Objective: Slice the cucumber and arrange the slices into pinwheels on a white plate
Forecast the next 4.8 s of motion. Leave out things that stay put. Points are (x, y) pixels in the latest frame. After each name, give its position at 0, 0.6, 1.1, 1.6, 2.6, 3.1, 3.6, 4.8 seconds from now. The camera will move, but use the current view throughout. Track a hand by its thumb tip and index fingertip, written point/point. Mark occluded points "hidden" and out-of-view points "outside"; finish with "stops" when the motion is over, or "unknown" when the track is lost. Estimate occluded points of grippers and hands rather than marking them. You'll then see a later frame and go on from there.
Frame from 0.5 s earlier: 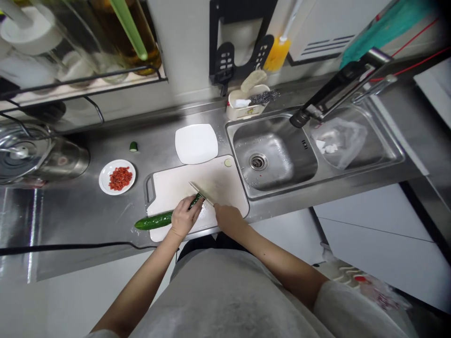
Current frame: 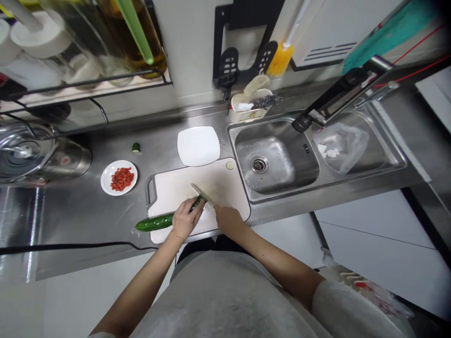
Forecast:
kitchen knife with black handle: (209, 199) (209, 197) (229, 199) (228, 203) (226, 196) (211, 203) (211, 205) (208, 203)
thin round cucumber slice: hidden hidden (206, 195) (198, 186) (185, 179) stops
left hand: (200, 209)/(204, 200) (200, 209)/(203, 201) (201, 195)/(200, 188) (192, 186)/(194, 185) (193, 197)/(195, 193) (198, 206)/(202, 199) (198, 206)/(202, 200) (200, 206)/(202, 203)
right hand: (220, 213)/(216, 211) (219, 210)/(218, 208) (231, 203)/(227, 191) (233, 208)/(228, 196) (232, 209)/(232, 208) (223, 215)/(222, 214) (222, 218)/(222, 216) (221, 218)/(218, 215)

